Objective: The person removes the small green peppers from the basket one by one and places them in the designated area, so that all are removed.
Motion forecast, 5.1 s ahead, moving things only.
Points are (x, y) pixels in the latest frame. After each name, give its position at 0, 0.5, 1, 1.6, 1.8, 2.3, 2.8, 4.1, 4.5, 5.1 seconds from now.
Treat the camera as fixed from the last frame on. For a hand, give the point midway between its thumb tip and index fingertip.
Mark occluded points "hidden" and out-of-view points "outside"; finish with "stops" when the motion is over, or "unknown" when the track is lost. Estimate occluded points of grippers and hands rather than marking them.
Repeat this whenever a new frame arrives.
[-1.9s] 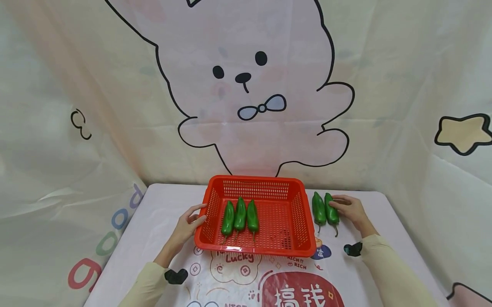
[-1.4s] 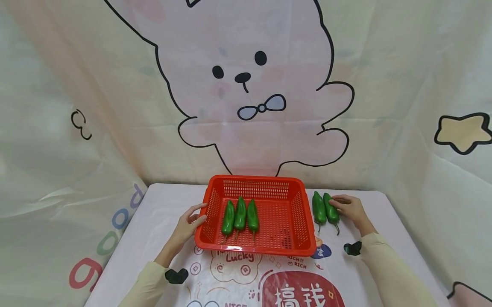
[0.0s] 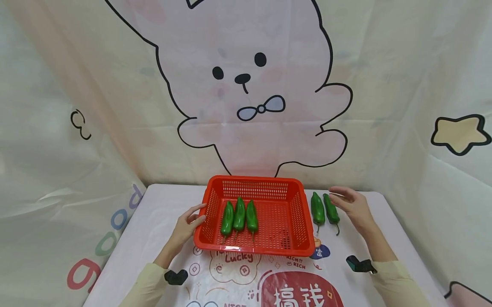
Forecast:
right hand: (335, 195) (319, 191) (296, 186) (273, 187) (268, 188) (258, 193) (256, 199) (252, 208) stops

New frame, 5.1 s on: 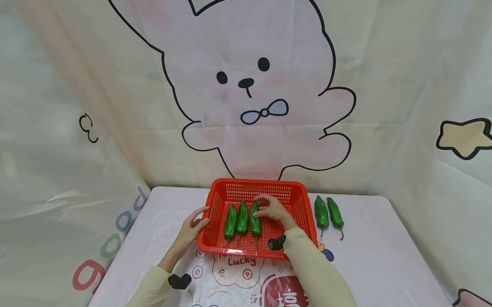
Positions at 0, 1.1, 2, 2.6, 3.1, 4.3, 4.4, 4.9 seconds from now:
green pepper: (256, 219) (255, 208) (262, 200) (273, 196) (280, 195) (322, 201) (326, 202) (340, 209)
right hand: (257, 209) (260, 195) (268, 186) (279, 182) (288, 183) (329, 191) (333, 192) (346, 202)

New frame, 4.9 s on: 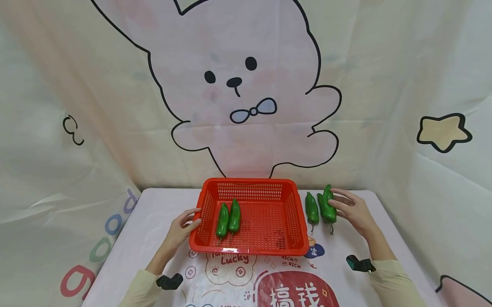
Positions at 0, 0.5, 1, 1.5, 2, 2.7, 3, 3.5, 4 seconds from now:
green pepper: (328, 205) (319, 239) (319, 239) (317, 240) (325, 231) (344, 209) (339, 209) stops
right hand: (335, 197) (338, 205) (332, 224) (319, 234) (329, 226) (349, 206) (345, 206) (349, 203) (336, 194)

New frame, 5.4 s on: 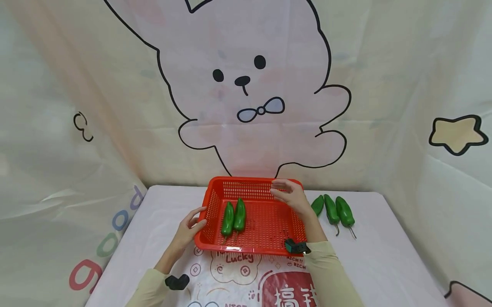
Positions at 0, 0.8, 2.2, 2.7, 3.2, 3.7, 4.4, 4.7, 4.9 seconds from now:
green pepper: (240, 216) (240, 216) (240, 215) (241, 214) (241, 213) (241, 212) (242, 196) (245, 194) (249, 192)
right hand: (276, 188) (258, 194) (241, 207) (242, 206) (241, 205) (241, 203) (246, 185) (249, 183) (253, 182)

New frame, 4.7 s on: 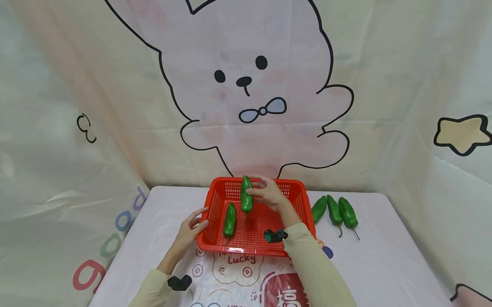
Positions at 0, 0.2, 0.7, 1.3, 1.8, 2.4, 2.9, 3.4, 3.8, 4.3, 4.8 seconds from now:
green pepper: (247, 194) (251, 192) (265, 191) (282, 192) (304, 193) (333, 197) (351, 207) (360, 210) (364, 214) stops
right hand: (250, 184) (255, 183) (269, 181) (287, 181) (309, 182) (339, 188) (358, 198) (367, 203) (370, 206) stops

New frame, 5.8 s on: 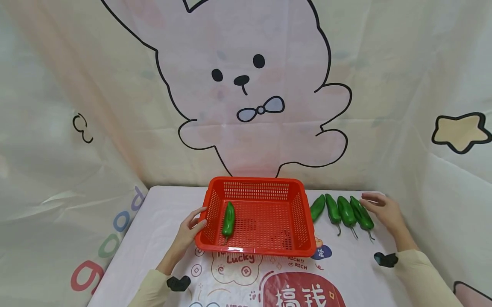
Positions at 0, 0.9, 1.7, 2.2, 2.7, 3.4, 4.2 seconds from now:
right hand: (367, 200) (334, 184) (300, 177) (284, 182) (270, 188) (255, 196) (241, 199)

